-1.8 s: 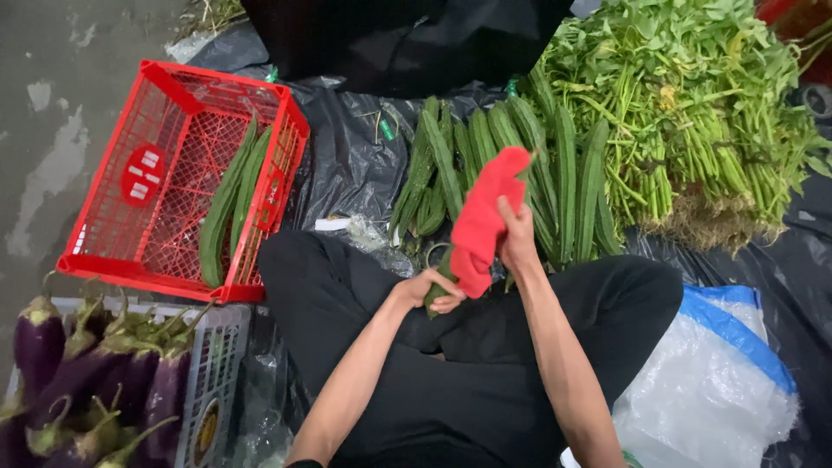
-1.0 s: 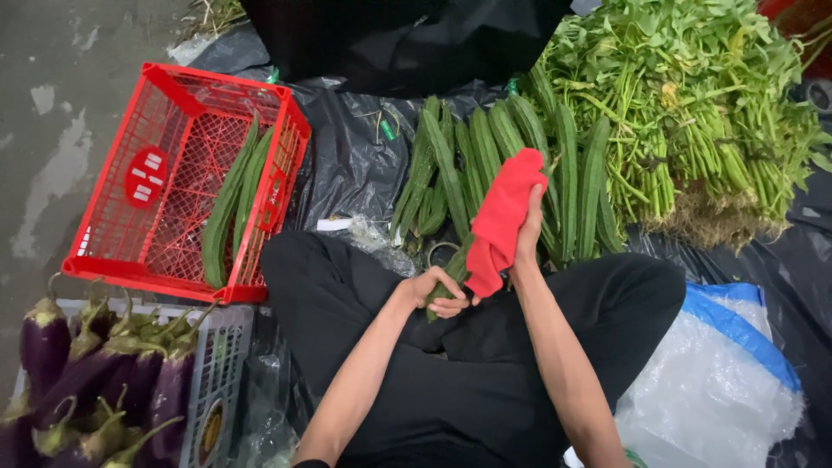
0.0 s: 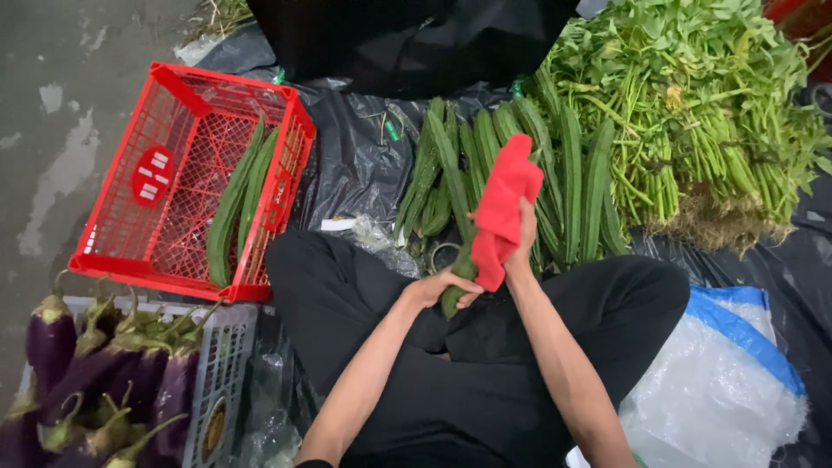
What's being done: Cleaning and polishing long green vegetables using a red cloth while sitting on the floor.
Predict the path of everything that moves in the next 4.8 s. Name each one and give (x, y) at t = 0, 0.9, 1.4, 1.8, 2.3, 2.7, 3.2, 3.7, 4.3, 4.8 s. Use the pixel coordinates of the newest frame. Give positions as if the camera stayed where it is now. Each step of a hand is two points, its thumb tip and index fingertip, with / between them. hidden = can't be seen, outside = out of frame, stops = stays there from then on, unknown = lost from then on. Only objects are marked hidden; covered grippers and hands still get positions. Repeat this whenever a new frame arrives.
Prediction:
red cloth: (503, 211) (469, 213) (490, 213) (553, 224) (524, 197) (579, 197) (514, 194) (513, 228) (503, 220) (499, 221)
long green ridge gourd: (486, 234) (476, 224) (484, 239) (497, 244) (474, 225) (502, 233) (453, 194) (487, 241) (487, 210) (491, 198)
left hand: (480, 291)/(477, 287) (474, 262)/(466, 275) (485, 281)/(480, 285) (489, 289)/(483, 288) (467, 271)/(465, 269) (468, 283)/(478, 277) (459, 259)/(461, 259) (476, 285)/(478, 285) (475, 272)/(463, 275) (476, 267)/(464, 274)
right hand: (517, 192)/(496, 205) (476, 213)/(496, 180) (518, 193)/(514, 186) (554, 205)/(532, 200) (525, 218)/(563, 159) (593, 197)/(602, 182) (563, 179)/(541, 161) (502, 204)/(520, 193) (484, 206)/(505, 180) (473, 205)/(482, 201)

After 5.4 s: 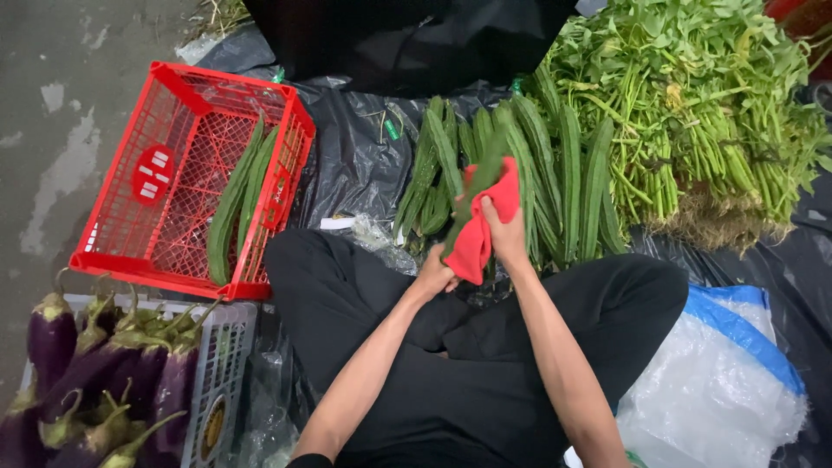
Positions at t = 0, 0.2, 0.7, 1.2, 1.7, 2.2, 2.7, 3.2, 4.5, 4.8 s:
red cloth: (486, 221) (478, 225) (486, 227) (503, 223) (478, 232) (488, 231) (487, 232) (484, 229) (501, 226) (499, 225)
right hand: (481, 194)/(482, 194) (467, 201)/(478, 220) (481, 196)/(493, 213) (501, 189)/(517, 195) (463, 215)/(474, 216) (473, 203)/(489, 211) (480, 198)/(492, 210) (477, 197)/(488, 202) (503, 192)/(516, 201) (502, 189)/(515, 199)

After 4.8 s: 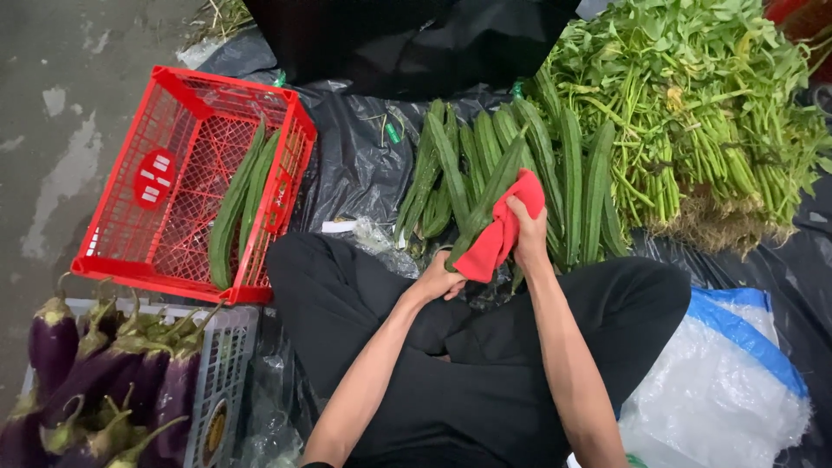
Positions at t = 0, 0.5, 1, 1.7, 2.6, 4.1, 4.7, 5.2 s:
red cloth: (501, 229) (488, 232) (486, 230) (526, 249) (494, 210) (476, 243) (476, 242) (541, 231)
long green ridge gourd: (489, 203) (475, 194) (476, 190) (505, 262) (457, 189) (470, 184) (495, 192) (502, 231)
left hand: (476, 274)/(458, 285) (472, 268)/(461, 277) (475, 269)/(464, 271) (435, 231)/(457, 231) (454, 254)/(452, 261) (466, 261)/(457, 262) (468, 258)/(453, 258) (458, 266)/(450, 255)
right hand: (503, 193)/(516, 203) (474, 206)/(489, 213) (470, 202)/(484, 205) (481, 247)/(493, 224) (514, 200)/(500, 183) (450, 228)/(463, 200) (465, 216)/(524, 187) (549, 183)/(558, 172)

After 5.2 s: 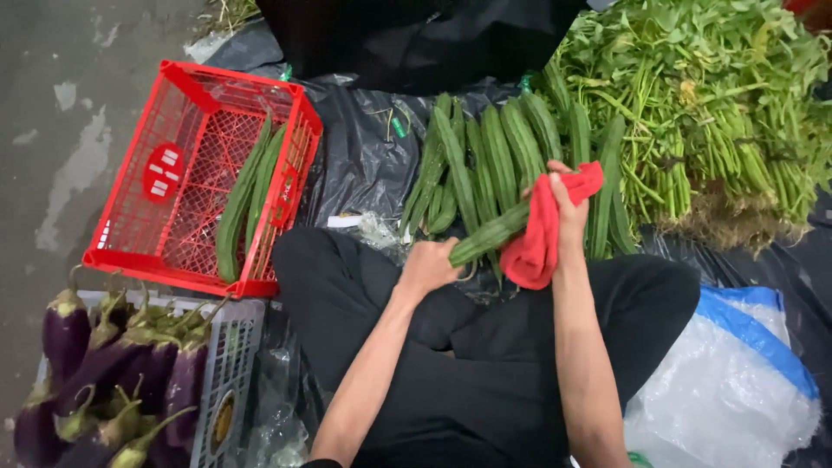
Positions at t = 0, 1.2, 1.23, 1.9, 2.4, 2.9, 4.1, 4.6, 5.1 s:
red cloth: (543, 227) (488, 245) (486, 246) (445, 239) (540, 218) (443, 243) (490, 229) (486, 260) (495, 231)
long green ridge gourd: (504, 227) (481, 226) (481, 225) (467, 215) (504, 230) (448, 215) (489, 218) (490, 247) (488, 230)
left hand: (459, 262)/(452, 252) (470, 262)/(460, 255) (471, 260)/(461, 254) (467, 248)/(457, 233) (477, 271)/(469, 261) (472, 268)/(455, 266) (473, 274)/(472, 253) (480, 292)/(481, 276) (469, 278)/(470, 245)
right hand: (552, 179)/(562, 168) (498, 209)/(496, 200) (515, 198)/(498, 196) (436, 245)/(465, 205) (560, 187)/(563, 181) (438, 280)/(439, 219) (485, 222)/(500, 202) (478, 271)/(483, 242) (481, 239)/(499, 215)

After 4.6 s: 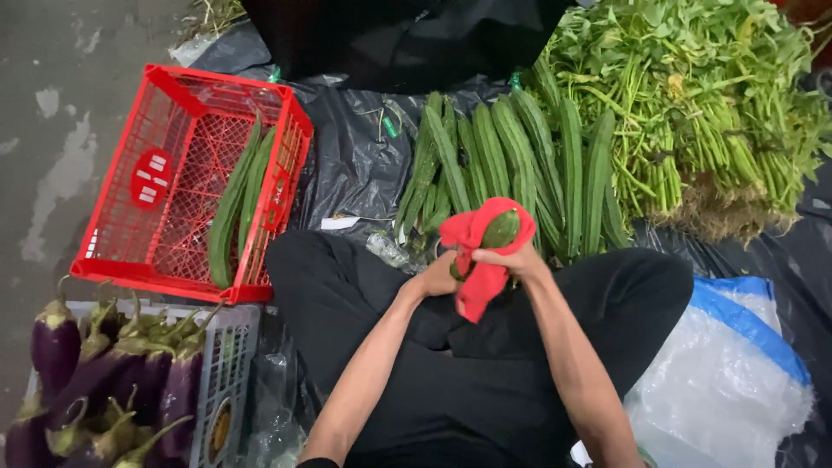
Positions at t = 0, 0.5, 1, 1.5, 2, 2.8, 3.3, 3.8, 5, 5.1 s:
red cloth: (484, 254) (493, 224) (451, 237) (539, 208) (544, 204) (507, 215) (468, 252) (520, 231) (531, 229) (533, 230)
long green ridge gourd: (487, 241) (486, 223) (465, 217) (499, 225) (328, 112) (213, 163) (208, 182) stops
left hand: (479, 286)/(479, 269) (468, 272)/(468, 239) (493, 253)/(489, 245) (455, 250)/(452, 234) (303, 162)/(282, 159) (207, 188)/(188, 189) (395, 192)/(355, 163) (439, 232)/(431, 213) (509, 200)/(471, 169) (504, 196)/(471, 176)
right hand: (477, 265)/(481, 236) (478, 233)/(497, 208) (436, 244)/(447, 223) (561, 187)/(560, 173) (570, 182)/(574, 169) (519, 178)/(531, 179) (441, 238)/(468, 216) (501, 215)/(525, 198) (520, 217)/(545, 199) (521, 218)/(548, 201)

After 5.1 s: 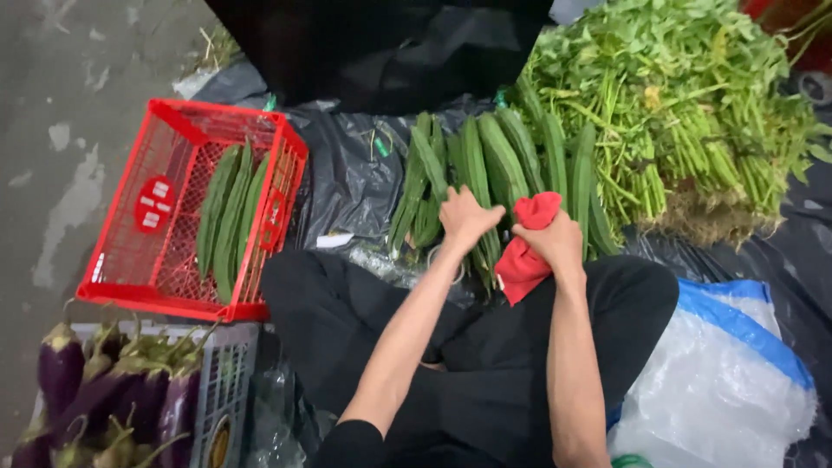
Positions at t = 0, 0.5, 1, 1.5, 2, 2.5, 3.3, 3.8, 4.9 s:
red cloth: (526, 246) (507, 255) (510, 263) (461, 224) (455, 237) (484, 220) (480, 231) stops
long green ridge gourd: (478, 186) (470, 197) (470, 207) (424, 231) (443, 247) (456, 218) (467, 223) (473, 228) (481, 217)
left hand: (497, 214)/(466, 196) (482, 207)/(463, 196) (476, 209)/(464, 203) (432, 265)/(440, 250) (440, 289)/(445, 283) (467, 280)/(452, 288) (464, 309)/(446, 305) (462, 315)/(445, 309) (461, 304)/(443, 295)
right hand: (514, 235)/(540, 217) (489, 246)/(514, 211) (495, 241)/(518, 224) (502, 201)/(482, 192) (464, 243)/(457, 229) (510, 209)/(487, 195) (456, 235)/(468, 221) (480, 225)/(469, 216) (470, 214)/(481, 219)

